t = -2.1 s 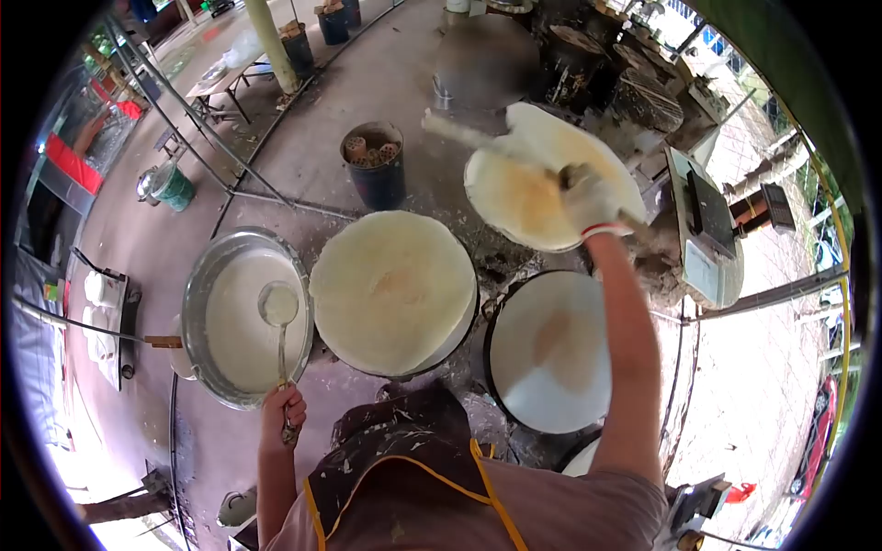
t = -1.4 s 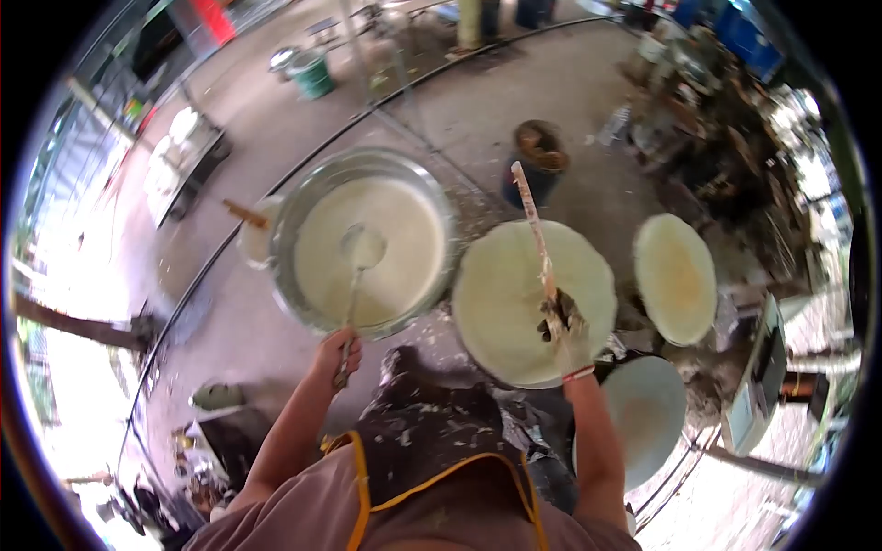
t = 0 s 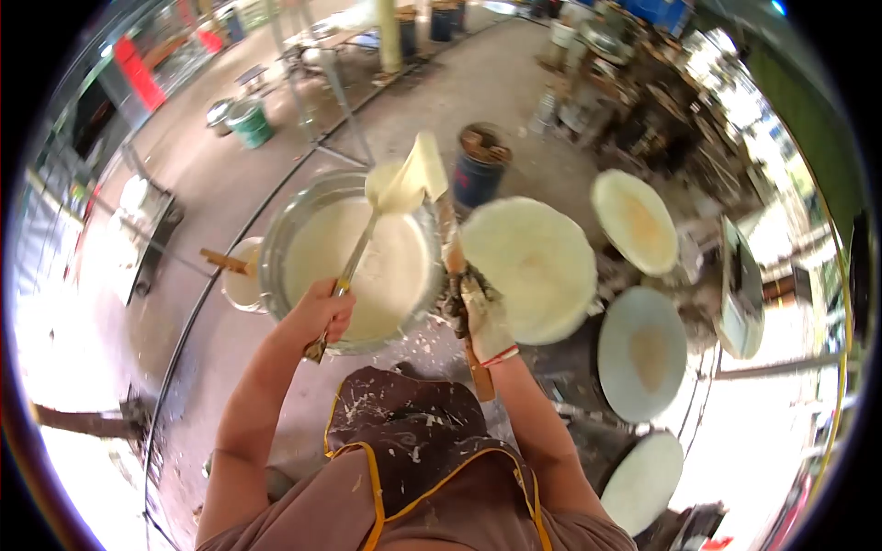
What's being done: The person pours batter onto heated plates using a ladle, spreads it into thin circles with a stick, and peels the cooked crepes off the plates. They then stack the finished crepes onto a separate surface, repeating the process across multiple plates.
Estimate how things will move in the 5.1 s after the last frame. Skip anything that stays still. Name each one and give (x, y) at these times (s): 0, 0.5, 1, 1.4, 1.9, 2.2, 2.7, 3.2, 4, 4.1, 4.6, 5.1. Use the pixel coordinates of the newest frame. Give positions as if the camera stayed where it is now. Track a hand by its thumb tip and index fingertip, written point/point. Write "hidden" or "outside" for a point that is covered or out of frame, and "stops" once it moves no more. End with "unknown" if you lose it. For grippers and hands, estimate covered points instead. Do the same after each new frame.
metal ladle: (362, 245) (666, 388) (677, 380) (684, 337) (676, 311) (665, 302) (637, 295) (630, 297) (598, 373) (599, 380) (607, 387) (611, 316)
flat wooden spreading stick: (456, 269) (616, 432) (651, 427) (659, 410) (664, 367) (662, 359) (678, 374) (666, 351) (671, 366) (657, 379) (666, 398) (590, 365)
left hand: (358, 295)/(343, 306) (647, 408)/(637, 411) (655, 394)/(654, 389) (652, 337)/(655, 335) (639, 306)/(655, 299) (622, 285)/(645, 285) (597, 289)/(617, 287) (595, 332)/(601, 318) (563, 414)/(569, 397) (564, 419)/(570, 403) (571, 421)/(581, 406) (566, 360)/(569, 350)
right hand: (465, 290)/(458, 275) (609, 472)/(616, 457) (642, 437)/(646, 434) (653, 411)/(651, 409) (659, 380)/(656, 379) (658, 372)/(655, 370) (671, 380)/(668, 375) (671, 372)/(665, 369) (681, 380)/(674, 385) (668, 392)/(661, 393) (662, 410)/(657, 407) (582, 388)/(580, 383)

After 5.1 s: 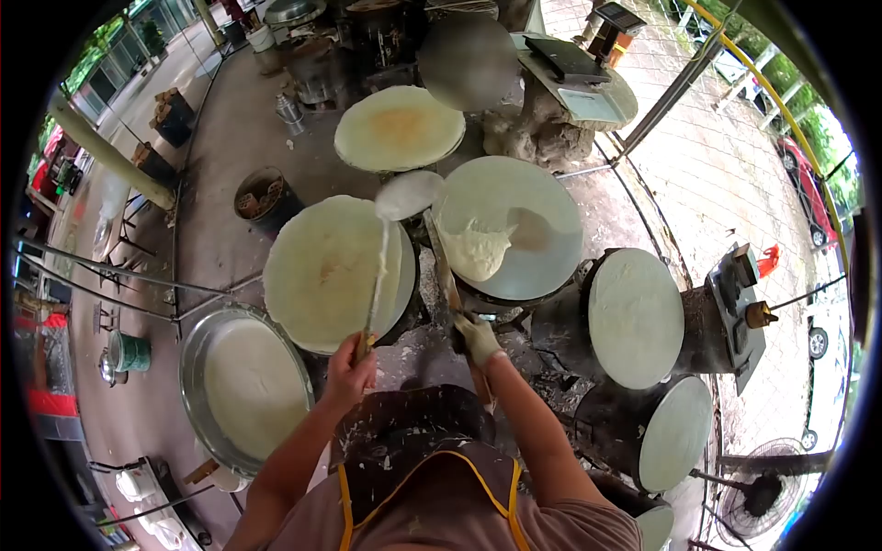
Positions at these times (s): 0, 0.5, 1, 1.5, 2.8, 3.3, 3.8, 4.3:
metal ladle: (380, 273) (279, 308) (328, 334) (485, 339) (481, 313) (504, 322) (494, 302) (509, 284)
flat wooden spreading stick: (452, 296) (479, 306) (475, 333) (557, 302) (567, 279) (581, 239) (558, 268) (580, 309)
left hand: (373, 355)/(374, 339) (297, 379)/(297, 363) (347, 405)/(345, 388) (490, 416)/(487, 397) (475, 370)/(479, 360) (497, 368)/(501, 363) (499, 346)/(495, 344) (513, 332)/(514, 328)
right hand: (463, 322)/(460, 317) (461, 321)/(461, 319) (484, 342)/(480, 343) (557, 327)/(557, 327) (570, 283)/(568, 276) (583, 254)/(579, 251) (574, 284)/(568, 282) (574, 309)/(568, 301)

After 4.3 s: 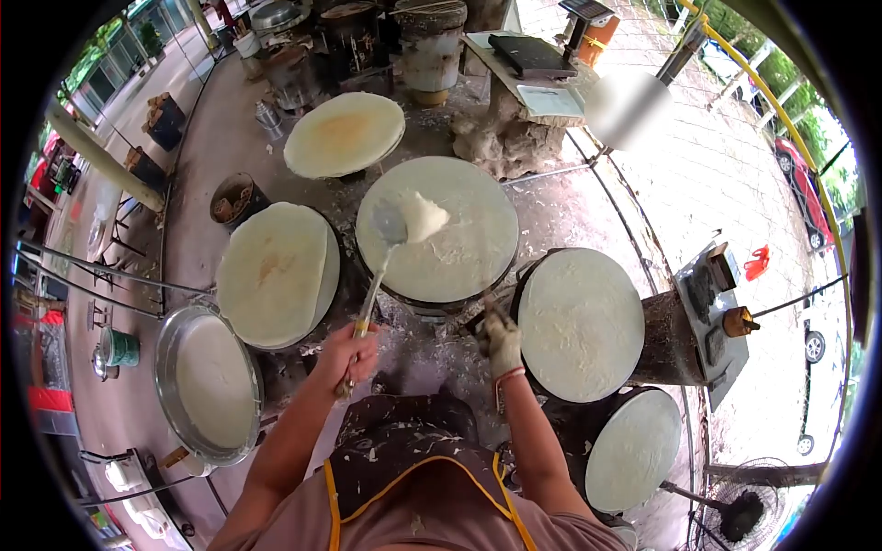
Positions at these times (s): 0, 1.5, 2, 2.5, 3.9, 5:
metal ladle: (375, 285) (158, 402) (173, 343) (188, 291) (236, 252) (198, 294)
flat wooden spreading stick: (492, 314) (210, 257) (314, 43) (381, 152) (300, 286) (265, 275)
thin round crepe: (274, 273) (254, 258) (297, 115) (342, 135) stops
left hand: (377, 333)/(381, 330) (170, 422)/(172, 420) (182, 366)/(184, 364) (196, 317)/(198, 314) (230, 298)/(228, 285) (186, 341)/(187, 319)
right hand: (483, 314)/(480, 304) (229, 280)/(236, 275) (306, 62)/(305, 69) (371, 148)/(371, 149) (300, 297)/(305, 291) (279, 290)/(281, 286)

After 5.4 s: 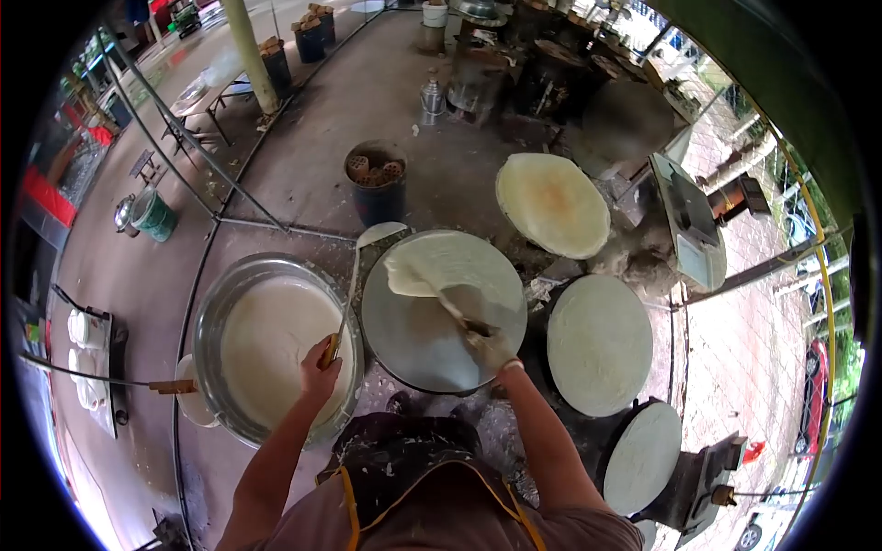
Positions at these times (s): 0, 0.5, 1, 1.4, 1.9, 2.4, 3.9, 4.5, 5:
metal ladle: (351, 287) (301, 346) (299, 400) (318, 414) (330, 444) (284, 449) (380, 489) (428, 477) (394, 459)
flat wooden spreading stick: (458, 314) (457, 306) (481, 357) (477, 352) (500, 330) (436, 427) (462, 429) (501, 428) (518, 336)
left hand: (335, 359)/(331, 338) (329, 397)/(326, 384) (336, 446)/(332, 434) (353, 459)/(348, 446) (361, 484)/(357, 471) (294, 489)/(298, 477) (385, 530)/(389, 525) (431, 524)/(433, 517) (395, 508)/(398, 501)
right hand: (473, 329)/(471, 323) (476, 320)/(472, 314) (499, 348)/(498, 353) (496, 345)/(498, 347) (510, 340)/(508, 344) (443, 436)/(440, 438) (481, 448)/(479, 447) (509, 435)/(510, 429) (516, 356)/(519, 345)

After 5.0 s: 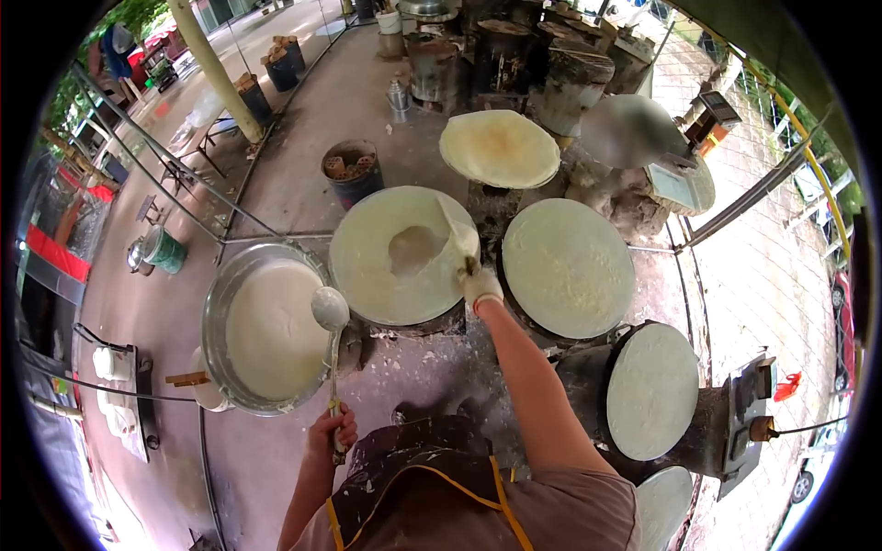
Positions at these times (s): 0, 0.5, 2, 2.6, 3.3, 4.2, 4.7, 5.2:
metal ladle: (333, 361) (315, 347) (364, 355) (328, 327) (497, 486) outside outside outside
flat wooden spreading stick: (464, 256) (469, 300) (456, 281) (455, 336) (554, 544) outside outside outside
left hand: (338, 416)/(341, 409) (318, 402)/(322, 396) (377, 394)/(375, 402) (332, 378)/(331, 383) (456, 501)/(452, 502) outside outside outside
right hand: (466, 275)/(470, 267) (467, 322)/(471, 313) (473, 300)/(460, 288) (448, 341)/(445, 340) outside/(527, 550) outside outside outside

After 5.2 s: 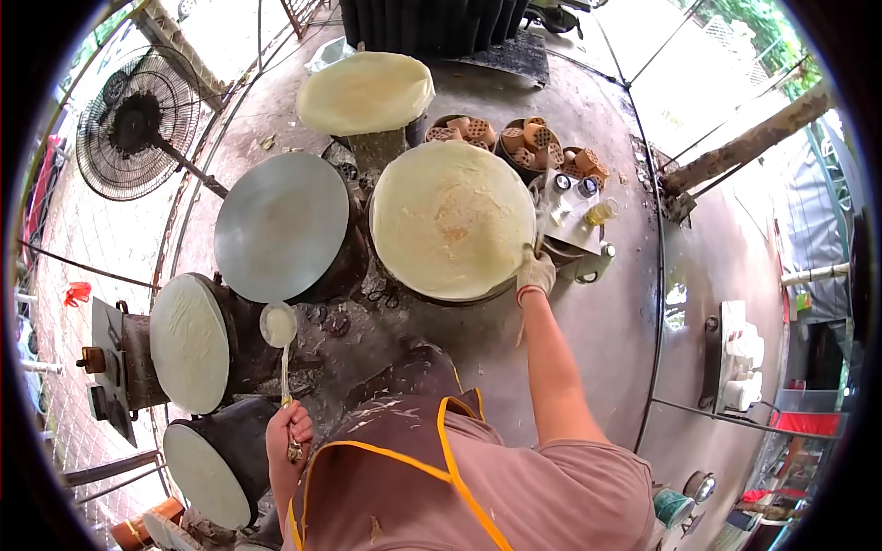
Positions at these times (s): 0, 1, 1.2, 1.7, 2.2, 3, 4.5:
metal ladle: (285, 372) (263, 391) (267, 380) (277, 383) (323, 538) (546, 543) (461, 503)
flat wooden spreading stick: (535, 255) (426, 35) outside (350, 122) (297, 407) outside (497, 379)
thin round crepe: (452, 220) (400, 146) (411, 81) (372, 102) (358, 85) stops
left hand: (293, 403)/(292, 409) (282, 411)/(284, 420) (286, 397)/(288, 406) (300, 399)/(304, 406) (354, 534)/(360, 529) (556, 528)/(557, 524) (491, 499)/(496, 506)
right hand: (527, 247)/(531, 252) (417, 53)/(419, 55) (374, 7)/(376, 6) (357, 118)/(358, 115) (318, 386)/(303, 386) outside (531, 357)/(511, 359)

